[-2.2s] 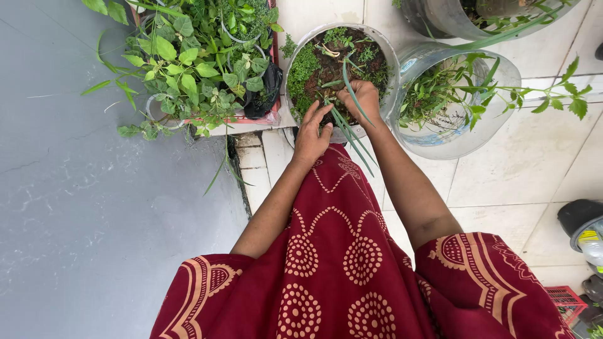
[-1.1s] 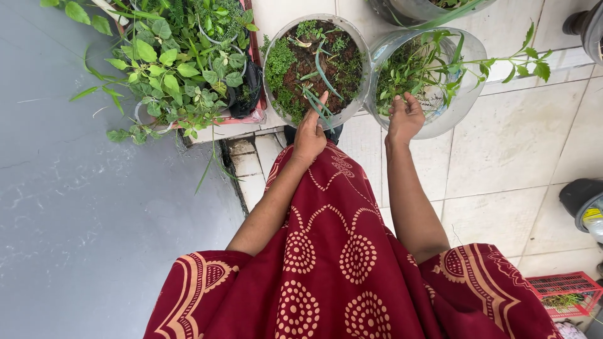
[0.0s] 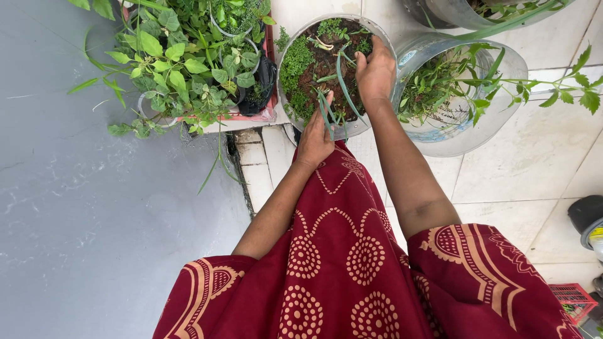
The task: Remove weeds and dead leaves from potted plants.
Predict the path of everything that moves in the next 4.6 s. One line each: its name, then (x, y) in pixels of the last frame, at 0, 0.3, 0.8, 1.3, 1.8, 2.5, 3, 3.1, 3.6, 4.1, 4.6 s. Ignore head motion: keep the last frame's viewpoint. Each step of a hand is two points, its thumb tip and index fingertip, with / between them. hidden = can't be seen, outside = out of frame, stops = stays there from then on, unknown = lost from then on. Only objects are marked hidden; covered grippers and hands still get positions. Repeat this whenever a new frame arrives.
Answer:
left hand: (328, 131)/(331, 90) (330, 126)/(331, 88) (346, 122)/(334, 84) (348, 129)/(336, 91) (344, 133)/(332, 97) (342, 136)/(332, 101) (355, 136)/(349, 105) (359, 139)/(354, 106) (373, 154)/(371, 118) (385, 181)/(391, 147) (340, 176)/(349, 160)
right hand: (359, 55)/(374, 37) (358, 48)/(370, 37) (368, 55)/(370, 55) (350, 91)/(366, 85) (351, 93)/(362, 85) (356, 92)/(358, 90) (368, 108)/(369, 112) (373, 113)/(373, 117) (441, 120)/(442, 122) (451, 141)/(467, 131) (408, 131)/(416, 118)

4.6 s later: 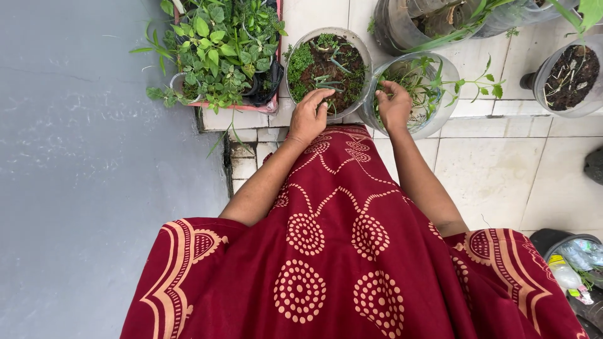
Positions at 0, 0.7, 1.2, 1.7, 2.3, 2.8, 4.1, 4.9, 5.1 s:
left hand: (325, 104)/(332, 90) (304, 99)/(309, 86) (302, 98)/(305, 81) (304, 99)/(306, 83) (303, 101)/(306, 84) (305, 102)/(304, 79) (306, 103)/(304, 77) (319, 103)/(314, 92) (330, 107)/(329, 92)
right hand: (378, 92)/(383, 82) (332, 80)/(333, 76) (310, 99)/(322, 90) (320, 97)/(322, 95) (320, 87)/(320, 86) (318, 83)/(321, 82) (324, 80)/(324, 82) (342, 80)/(345, 83) (358, 84)/(361, 87)

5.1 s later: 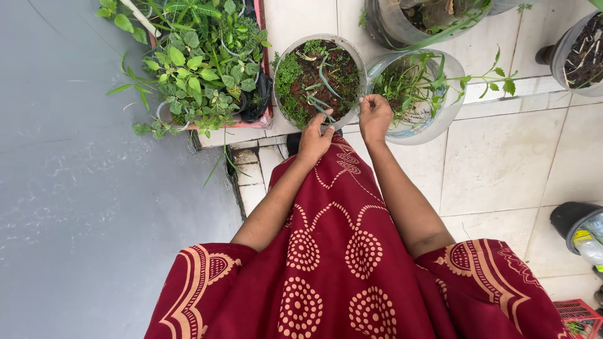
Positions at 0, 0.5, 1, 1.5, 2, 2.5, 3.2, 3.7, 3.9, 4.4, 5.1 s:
left hand: (332, 127)/(330, 110) (354, 134)/(353, 106) (355, 142)/(357, 116) (349, 143)/(351, 120) (345, 141)/(346, 120) (337, 142)/(336, 121) (298, 120)/(293, 101) (280, 100)/(280, 80) (280, 97)/(281, 77) (283, 95)/(283, 77) (284, 86)/(280, 64)
right hand: (362, 98)/(364, 100) (423, 110)/(429, 112) (431, 122)/(439, 118) (430, 123)/(437, 121) (432, 128)/(437, 116) (410, 118)/(422, 101) (338, 86)/(336, 77) (321, 55)/(321, 49) (320, 48)/(323, 37) (311, 41)/(312, 36) (309, 43)/(311, 38)

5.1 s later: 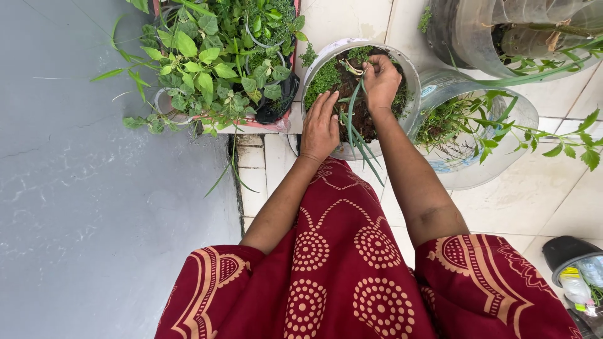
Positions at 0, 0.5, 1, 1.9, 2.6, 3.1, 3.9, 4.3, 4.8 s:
small leafy weed tuft: (359, 55) (359, 55) (359, 55) (359, 55) (359, 55) (360, 52) (360, 51) (373, 55) (383, 86)
left hand: (334, 115)/(335, 91) (346, 109)/(349, 89) (356, 113)/(370, 98) (364, 105)/(369, 85) (359, 73)/(360, 56) (347, 74)/(351, 58) (351, 75)/(354, 60) (352, 78)/(355, 63) (364, 98)/(374, 81)
right hand: (367, 63)/(370, 59) (391, 95)/(392, 94) (449, 139)/(456, 137) (401, 101)/(407, 93) (363, 63)/(371, 49) (351, 50)/(374, 49) (365, 54)/(368, 55) (375, 58)/(376, 63) (385, 90)/(390, 92)

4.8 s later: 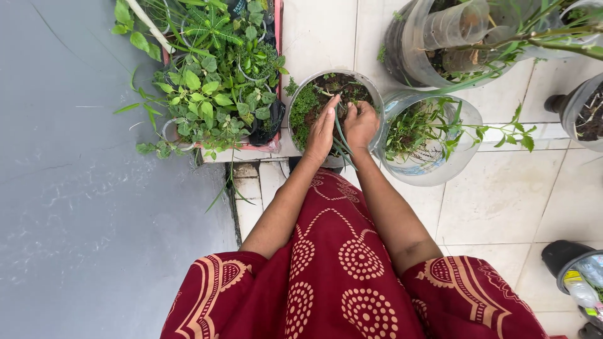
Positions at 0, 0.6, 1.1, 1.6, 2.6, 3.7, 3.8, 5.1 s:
small leafy weed tuft: (355, 106) (403, 138) (447, 165) (453, 176) hidden hidden hidden hidden
left hand: (330, 108)/(338, 95) (353, 154)/(352, 147) (407, 184)/(411, 161) (443, 206)/(451, 177) (441, 210)/(445, 179) (394, 211)/(402, 190) (384, 207)/(391, 186) (299, 136)/(296, 120)
right hand: (350, 103)/(356, 105) (399, 137)/(400, 140) (445, 162)/(449, 167) (453, 177)/(458, 176) (454, 178)/(458, 176) (397, 165)/(399, 158) (391, 167)/(393, 160) (311, 137)/(310, 126)

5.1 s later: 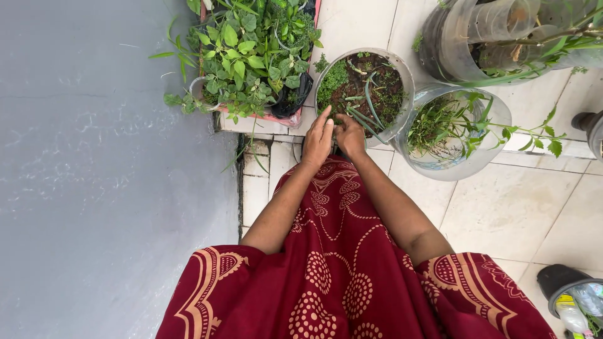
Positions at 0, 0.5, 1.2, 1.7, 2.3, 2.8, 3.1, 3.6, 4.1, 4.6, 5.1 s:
clump of tiny-leaved green weeds: (333, 81) (333, 81) (333, 81) (334, 94) (332, 97) (332, 107) (334, 116) (365, 134) (433, 153) (458, 166) (466, 171)
left hand: (330, 120)/(329, 105) (327, 108)/(328, 95) (322, 106)/(325, 93) (322, 107)/(323, 94) (323, 108)/(323, 95) (323, 110)/(324, 97) (328, 116)/(332, 104) (364, 144)/(366, 130) (441, 168)/(445, 150) (472, 190)/(472, 168) (479, 194)/(479, 171)
right hand: (337, 125)/(338, 114) (327, 104)/(345, 84) (324, 97)/(335, 88) (334, 93)/(336, 91) (331, 97)/(334, 92) (333, 107)/(335, 103) (335, 118)/(337, 112) (371, 138)/(373, 133) (442, 160)/(444, 160) (459, 178)/(474, 169) (473, 182)/(479, 181)

